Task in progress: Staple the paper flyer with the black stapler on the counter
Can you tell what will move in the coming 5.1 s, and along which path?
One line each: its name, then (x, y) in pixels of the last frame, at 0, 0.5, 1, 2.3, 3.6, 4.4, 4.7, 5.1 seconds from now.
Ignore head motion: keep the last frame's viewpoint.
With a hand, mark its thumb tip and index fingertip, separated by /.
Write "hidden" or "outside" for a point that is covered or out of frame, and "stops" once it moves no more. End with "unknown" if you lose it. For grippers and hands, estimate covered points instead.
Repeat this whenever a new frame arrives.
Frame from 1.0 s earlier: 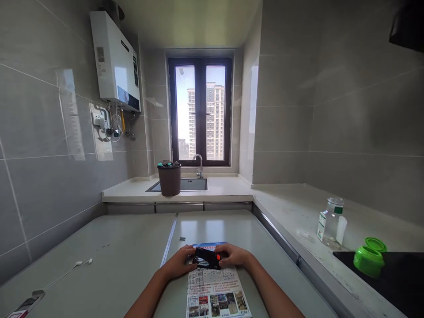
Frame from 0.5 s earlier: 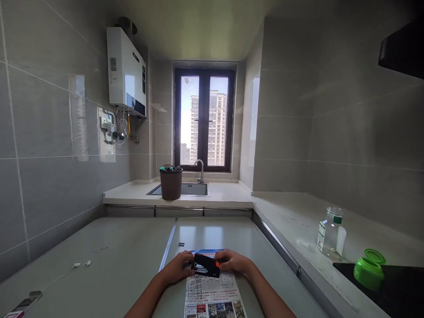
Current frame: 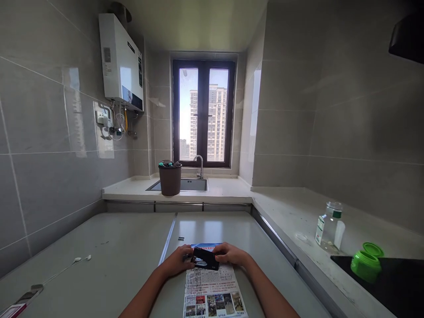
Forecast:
black stapler: (205, 259) (204, 259) (202, 257) (200, 248) (213, 241) (207, 251) stops
left hand: (196, 267)/(196, 261) (195, 267)/(196, 258) (196, 263)/(198, 259) (191, 246)/(194, 245) (198, 263)/(198, 265) (195, 243)/(195, 246) (201, 254)/(200, 254) (200, 256)/(199, 253)
right hand: (216, 260)/(214, 261) (215, 261)/(212, 260) (204, 268)/(203, 258) (211, 249)/(201, 246) (216, 245)/(212, 239) (206, 259)/(208, 252) (199, 263)/(195, 254) (200, 259)/(195, 254)

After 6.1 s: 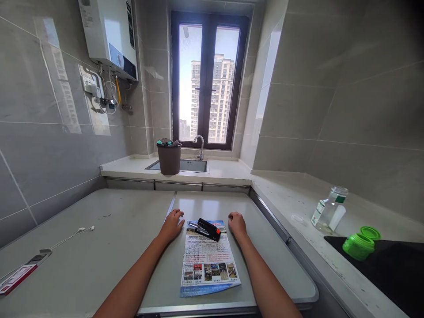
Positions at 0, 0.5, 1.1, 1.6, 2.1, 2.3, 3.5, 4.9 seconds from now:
left hand: (182, 220)/(185, 215) (185, 223)/(187, 215) (180, 221)/(184, 219) (190, 223)/(192, 224) (192, 229)/(196, 228) (192, 229)/(196, 228) (194, 230)/(195, 232) (193, 227)/(195, 227)
right hand: (232, 220)/(227, 218) (231, 219)/(228, 214) (219, 212)/(217, 212) (204, 233)/(199, 221) (204, 235)/(199, 222) (204, 235)/(199, 222) (204, 235)/(199, 222) (207, 230)/(205, 219)

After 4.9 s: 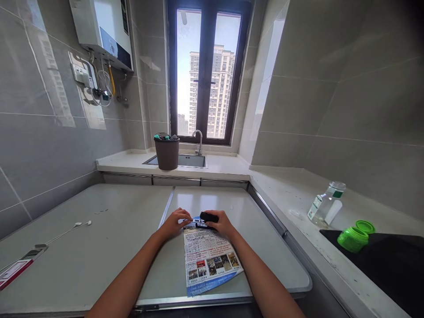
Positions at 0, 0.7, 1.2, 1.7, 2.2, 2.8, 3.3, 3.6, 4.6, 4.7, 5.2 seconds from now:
black stapler: (207, 220) (202, 228) (223, 210) (219, 214) (214, 215) (211, 217) (212, 216) (224, 213) (199, 226) (203, 226) (233, 223)
printed paper flyer: (209, 254) (208, 257) (206, 247) (202, 243) (200, 247) (199, 247) (200, 248) (200, 249) (203, 250) (208, 250) (239, 244)
left hand: (191, 221)/(194, 222) (194, 228)/(192, 224) (189, 224)/(191, 222) (186, 220)/(189, 220) (188, 222)/(191, 222) (187, 222)/(191, 223) (187, 222)/(191, 223) (187, 222)/(191, 223) (182, 224)/(190, 221) stops
right hand: (205, 224)/(203, 214) (198, 230)/(197, 221) (223, 210)/(223, 203) (216, 218)/(214, 209) (212, 217)/(208, 210) (212, 219)/(207, 217) (214, 219)/(209, 213) (228, 218)/(227, 213) (201, 234)/(200, 226) (205, 234)/(203, 225) (233, 231)/(229, 220)

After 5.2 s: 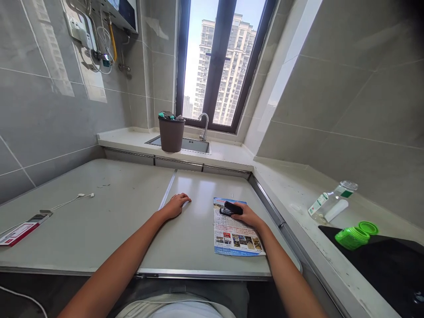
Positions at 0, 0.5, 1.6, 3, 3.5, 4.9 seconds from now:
black stapler: (231, 209) (233, 210) (230, 209) (180, 200) (191, 205) (189, 205)
printed paper flyer: (235, 228) (236, 228) (233, 228) (179, 218) (191, 224) (188, 225)
left hand: (180, 204)/(191, 202) (180, 204)/(191, 202) (180, 204)/(191, 201) (162, 192)/(166, 190) (166, 194)/(170, 193) (168, 195)/(170, 193)
right hand: (232, 216)/(228, 206) (245, 198)/(246, 207) (237, 203)/(233, 196) (191, 199)/(183, 188) (200, 204)/(190, 196) (243, 202)/(239, 203)

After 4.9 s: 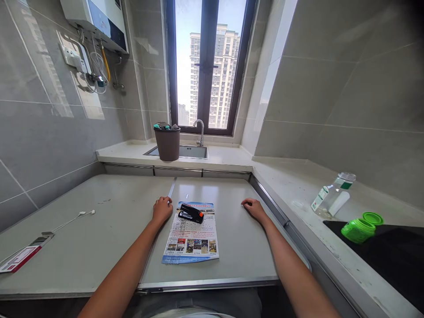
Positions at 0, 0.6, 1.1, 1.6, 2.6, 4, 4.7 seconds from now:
black stapler: (191, 213) (191, 213) (191, 213) (190, 213) (202, 211) (206, 212) (203, 209)
printed paper flyer: (192, 233) (192, 233) (192, 233) (192, 233) (192, 233) (208, 236) (210, 237)
left hand: (169, 205)/(171, 203) (169, 205)/(171, 203) (169, 205)/(171, 202) (172, 205)/(181, 203) (192, 220)/(194, 215) (195, 219)/(195, 216) (195, 218)/(197, 214)
right hand: (245, 204)/(241, 205) (246, 205)/(241, 206) (232, 207)/(231, 205) (195, 218)/(196, 210) (207, 216)/(206, 210) (218, 208)/(218, 213) (208, 216)/(207, 209)

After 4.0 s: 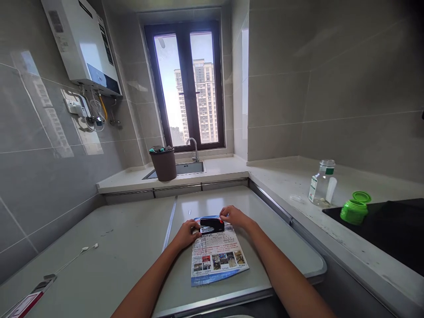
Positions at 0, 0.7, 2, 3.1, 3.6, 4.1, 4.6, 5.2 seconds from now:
black stapler: (211, 225) (208, 223) (203, 219) (209, 221) stops
left hand: (200, 234)/(200, 231) (200, 233)/(201, 229) (192, 218)/(195, 219) (193, 216)/(197, 213) (200, 228)/(204, 217) (201, 229)/(205, 221) (200, 226)/(203, 220) (199, 222)/(203, 217)
right hand: (220, 218)/(222, 223) (212, 229)/(210, 221) (211, 219)/(204, 220) (213, 227)/(213, 220) (203, 231)/(198, 223) (205, 229)/(203, 228) (205, 227)/(204, 226) (206, 223)/(203, 221)

